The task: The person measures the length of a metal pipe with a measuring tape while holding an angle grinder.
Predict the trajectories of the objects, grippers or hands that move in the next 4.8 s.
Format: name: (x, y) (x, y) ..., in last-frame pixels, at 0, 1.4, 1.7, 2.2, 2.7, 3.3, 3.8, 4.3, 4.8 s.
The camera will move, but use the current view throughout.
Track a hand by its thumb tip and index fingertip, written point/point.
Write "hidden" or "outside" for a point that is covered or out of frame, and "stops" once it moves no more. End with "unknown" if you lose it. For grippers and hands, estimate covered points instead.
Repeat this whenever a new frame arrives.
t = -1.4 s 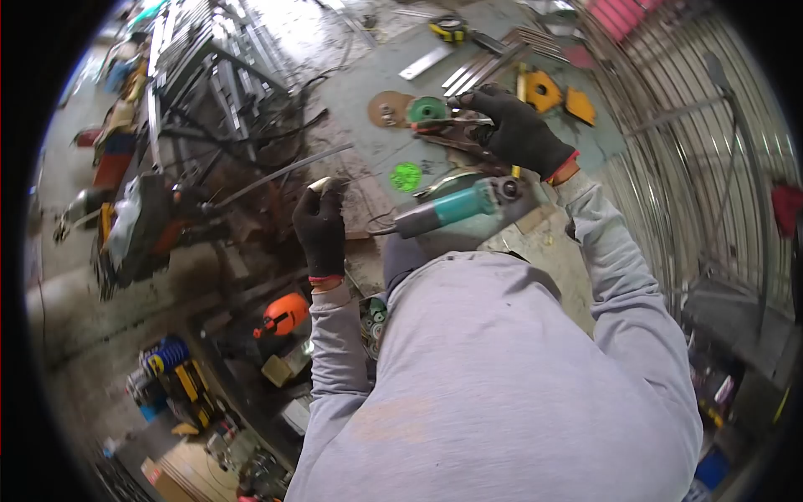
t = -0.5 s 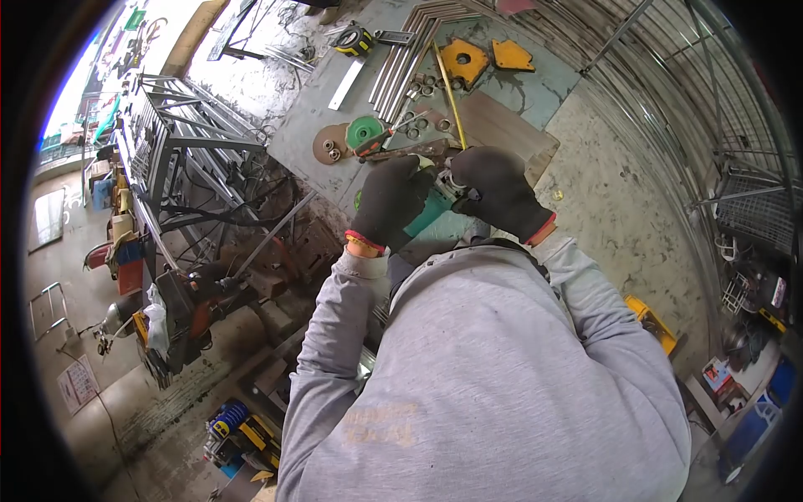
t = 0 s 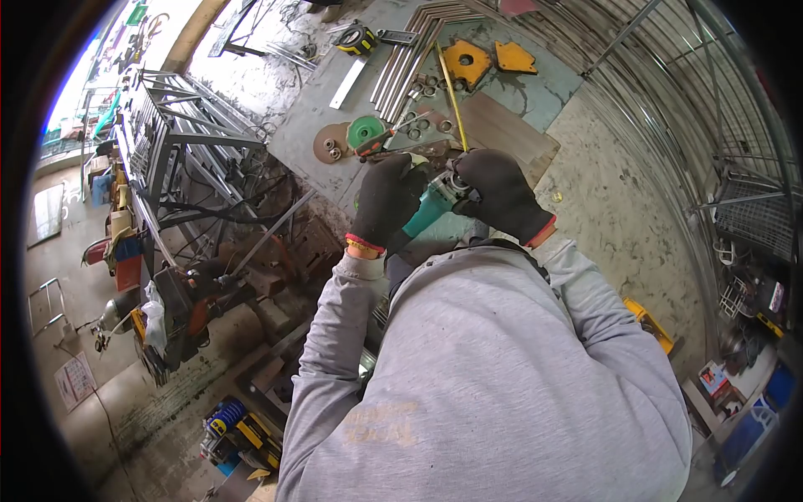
left hand: (423, 176)/(414, 178) (421, 189)/(414, 191) (422, 189)/(415, 192) (418, 196)/(415, 194) (423, 194)/(426, 186) (440, 197)/(445, 190) (437, 204)/(443, 199) (428, 183)/(438, 181) (432, 196)/(436, 191)
right hand: (459, 209)/(456, 167) (458, 210)/(455, 165) (460, 209)/(456, 167) (476, 210)/(475, 168) (445, 220)/(478, 174) stops

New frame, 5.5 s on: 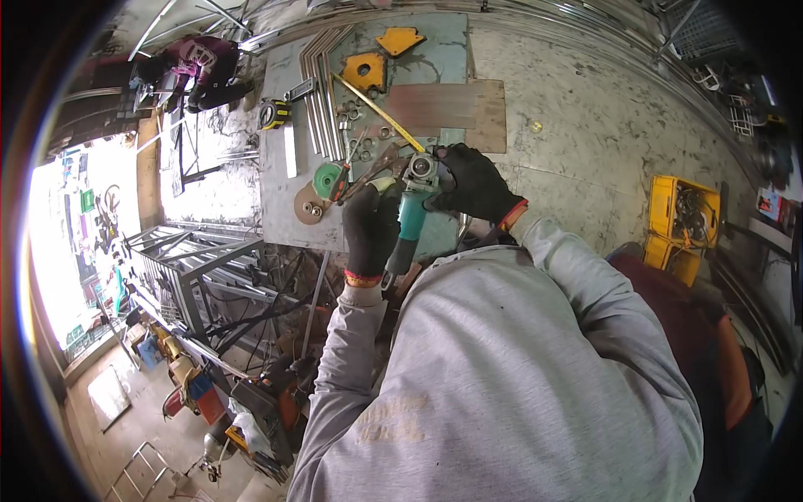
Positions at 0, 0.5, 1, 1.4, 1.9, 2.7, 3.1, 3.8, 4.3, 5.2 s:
left hand: (395, 193)/(395, 191) (406, 197)/(400, 195) (398, 200)/(399, 200) (401, 202)/(398, 200) (388, 204)/(390, 198) (397, 198)/(396, 195) (375, 192)/(377, 192) (395, 195)/(388, 194) (379, 188)/(386, 188) (379, 190)/(384, 190)
right hand: (430, 206)/(437, 154) (430, 207)/(436, 154) (421, 208)/(432, 193) (422, 202)/(429, 195) (479, 160)/(482, 145) (479, 154)/(479, 132) (436, 190)/(443, 146) (422, 205)/(425, 158) stops

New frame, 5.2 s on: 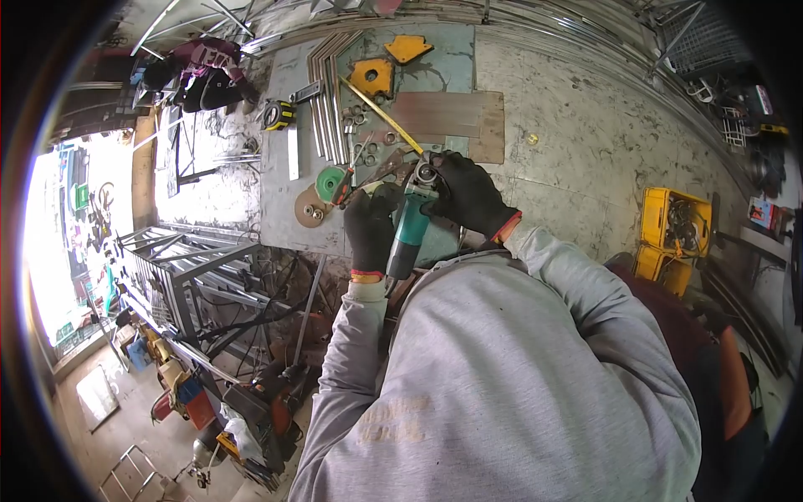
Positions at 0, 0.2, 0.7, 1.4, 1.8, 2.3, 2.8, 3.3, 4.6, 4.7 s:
right hand: (427, 207)/(429, 159) (426, 206)/(429, 159) (425, 212)/(430, 162) (426, 208)/(430, 161) (426, 209)/(430, 160) (424, 210)/(432, 162) (418, 201)/(412, 181) (414, 193)/(412, 181) (442, 193)/(437, 161) (431, 201)/(425, 168)

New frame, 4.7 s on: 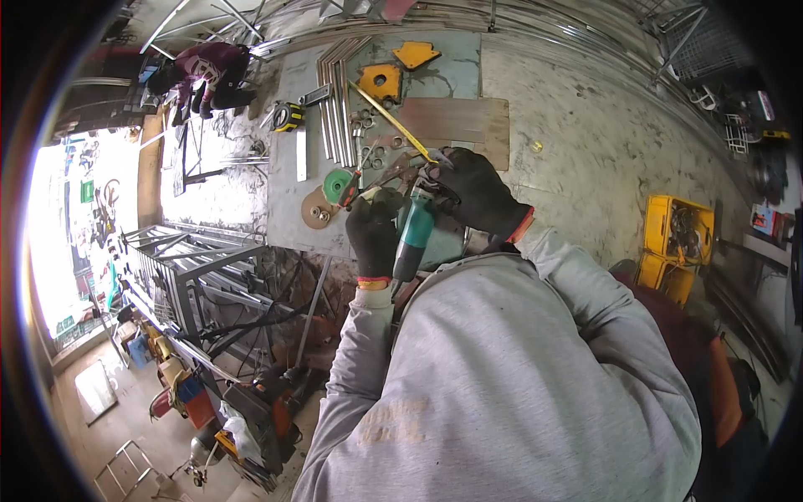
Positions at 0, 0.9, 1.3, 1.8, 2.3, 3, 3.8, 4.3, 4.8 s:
left hand: (379, 199)/(388, 194) (388, 208)/(394, 193) (387, 205)/(387, 188) (391, 203)/(396, 196) (362, 219)/(366, 213) (381, 189)/(387, 191) (401, 191)/(411, 180) (423, 199)/(423, 186) (407, 192)/(415, 178)
right hand: (437, 204)/(431, 171) (428, 196)/(424, 171) (428, 197)/(423, 168) (426, 203)/(427, 187) (417, 188)/(418, 178) (471, 179)/(472, 152) (443, 212)/(447, 166) (444, 214)/(447, 167) (443, 194)/(442, 178)

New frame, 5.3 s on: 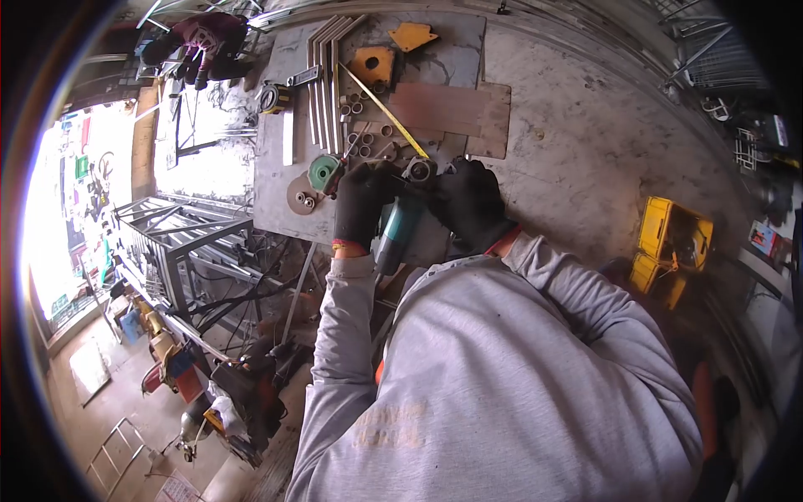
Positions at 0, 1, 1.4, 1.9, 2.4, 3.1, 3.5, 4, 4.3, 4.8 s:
left hand: (386, 172)/(396, 172) (385, 164)/(393, 176) (385, 165)/(399, 174) (388, 163)/(399, 174) (384, 164)/(398, 172) (384, 183)/(387, 179) (377, 196)/(379, 193) (388, 187)/(386, 186) (369, 180)/(375, 179) (381, 185)/(386, 189)
right hand: (421, 194)/(440, 191) (432, 200)/(438, 184) (429, 200)/(440, 182) (431, 198)/(436, 183) (430, 193)/(435, 180) (428, 206)/(435, 157) (419, 214)/(431, 157) stops

